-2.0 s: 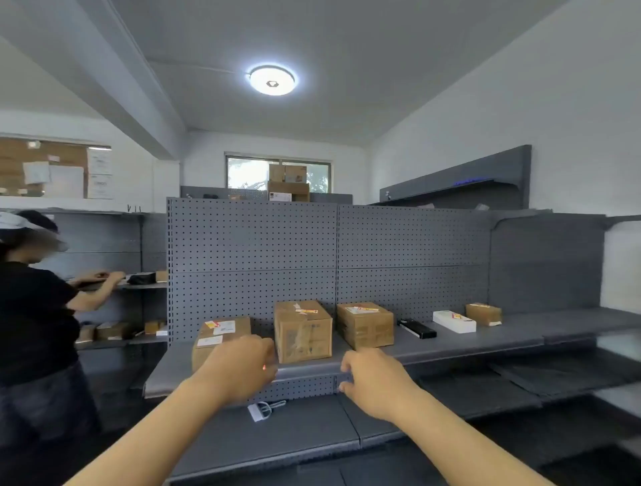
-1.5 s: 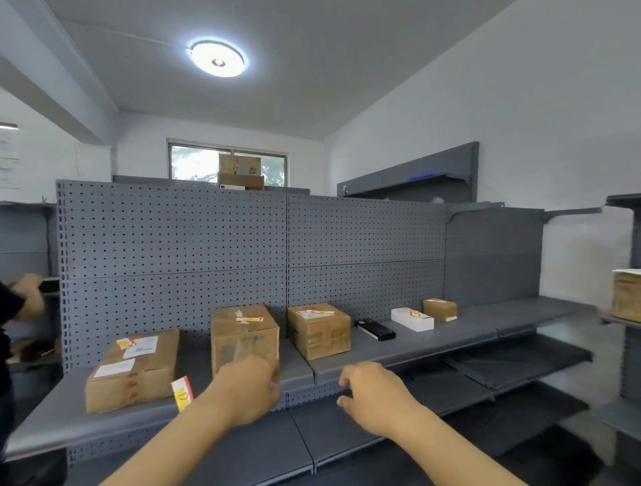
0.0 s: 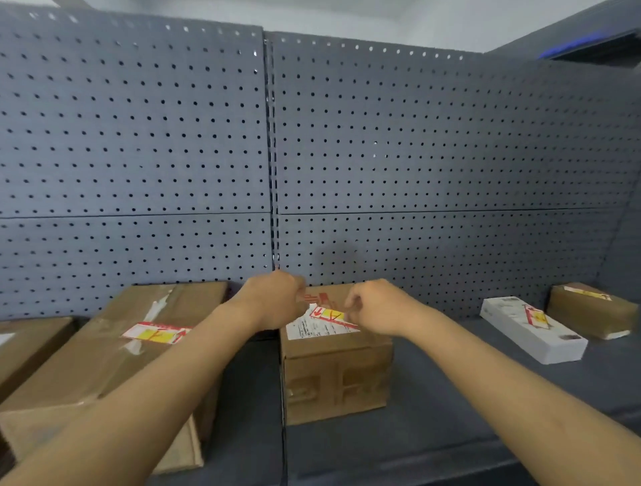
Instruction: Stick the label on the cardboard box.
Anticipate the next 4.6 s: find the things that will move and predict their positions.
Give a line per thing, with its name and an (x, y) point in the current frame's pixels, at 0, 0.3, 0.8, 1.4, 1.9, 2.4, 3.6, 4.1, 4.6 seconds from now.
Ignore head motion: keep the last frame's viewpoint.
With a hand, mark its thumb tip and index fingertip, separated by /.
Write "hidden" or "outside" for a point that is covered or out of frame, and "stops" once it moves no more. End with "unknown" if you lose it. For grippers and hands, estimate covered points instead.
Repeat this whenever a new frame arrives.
red and yellow label marked A: (333, 317) (325, 314) (335, 315) (331, 293) (349, 307) (283, 398) outside outside outside
left hand: (308, 299)/(303, 297) (311, 309)/(306, 299) (312, 305)/(306, 293) (329, 299)/(317, 294) (338, 304)/(332, 308) (263, 387)/(257, 342) outside outside outside
right hand: (342, 317)/(347, 317) (328, 318)/(338, 320) (318, 322)/(321, 313) (328, 281)/(328, 269) (354, 297)/(353, 297) (297, 383)/(293, 387) outside outside outside

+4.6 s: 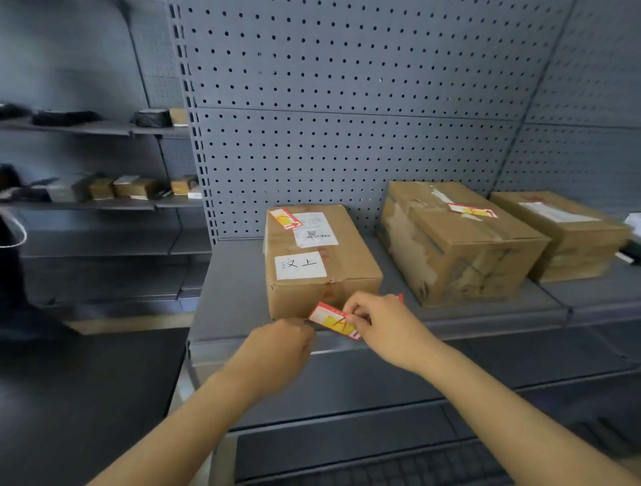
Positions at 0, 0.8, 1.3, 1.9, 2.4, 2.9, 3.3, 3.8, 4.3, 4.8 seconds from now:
red and yellow label marked A: (335, 322) (324, 326) (328, 331) (331, 331) (344, 333) stops
left hand: (304, 337)/(310, 341) (301, 341)/(314, 337) (309, 339)/(321, 323) (319, 327)/(322, 331) (408, 274)/(409, 256) outside outside outside outside outside
right hand: (347, 317)/(343, 319) (334, 318)/(329, 319) (333, 322)/(327, 318) (345, 317)/(333, 309) (433, 306)/(427, 294) outside outside outside outside outside

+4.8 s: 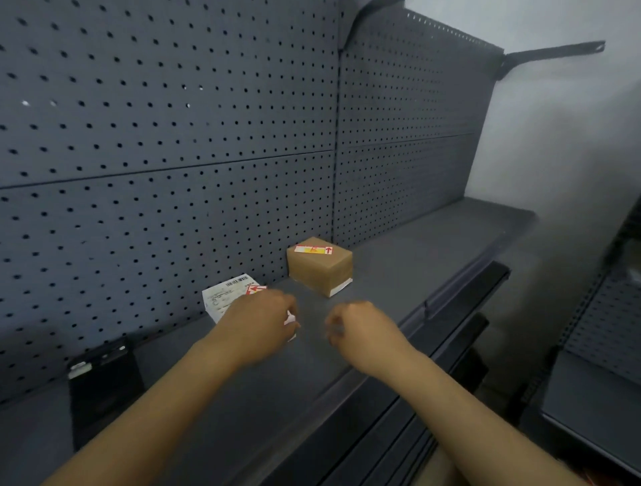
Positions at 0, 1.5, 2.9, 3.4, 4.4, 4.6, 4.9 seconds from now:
left hand: (301, 318)/(298, 310) (290, 237)/(285, 237) unknown
right hand: (330, 327)/(328, 325) (315, 246)/(310, 243) unknown

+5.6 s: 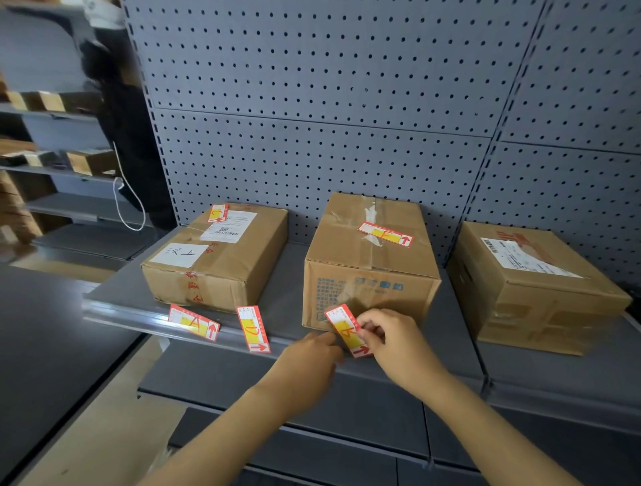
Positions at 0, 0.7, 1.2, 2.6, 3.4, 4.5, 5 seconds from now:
red and yellow label marked B: (349, 331) (344, 344) (284, 332) stops
red and yellow label marked C: (218, 212) (218, 212) (218, 212) (210, 209) (215, 214) (526, 426) outside
left hand: (332, 358)/(343, 355) (330, 365)/(347, 352) (286, 318)/(296, 313) (181, 192)/(189, 195) (190, 195)/(199, 198) (489, 389)/(509, 385) outside
right hand: (360, 332)/(354, 327) (357, 337)/(352, 325) (314, 307)/(304, 304) (207, 204)/(222, 207) (207, 217)/(224, 214) (559, 449)/(541, 427) outside

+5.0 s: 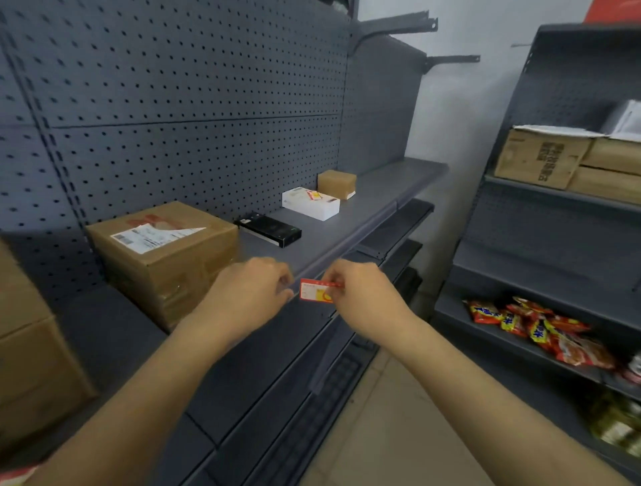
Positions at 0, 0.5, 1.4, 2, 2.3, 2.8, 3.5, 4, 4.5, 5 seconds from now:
red and yellow label marked C: (319, 292) (296, 262) (262, 284) (252, 290) (248, 295) (256, 308) stops
left hand: (296, 285)/(295, 276) (269, 263)/(264, 260) (240, 314)/(243, 313) (238, 321)/(241, 314) (241, 319)/(245, 316) (246, 321)/(243, 317) outside unknown
right hand: (334, 287)/(326, 285) (304, 255)/(296, 255) (266, 276)/(262, 279) (258, 284)/(254, 284) (253, 288)/(250, 288) (258, 299)/(250, 299) (68, 470)/(43, 477) outside outside outside

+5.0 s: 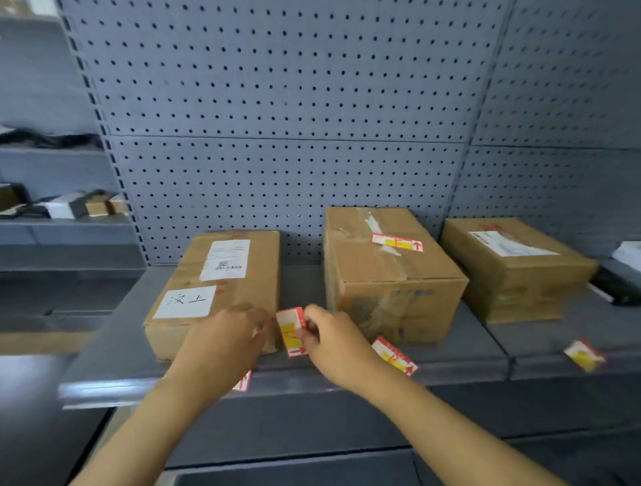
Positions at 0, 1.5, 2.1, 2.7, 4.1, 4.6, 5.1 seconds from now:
red and yellow label marked D: (292, 332) outside outside outside outside outside hidden
left hand: (267, 324)/(274, 330) outside outside outside outside outside outside
right hand: (297, 328)/(301, 333) outside outside outside outside outside outside

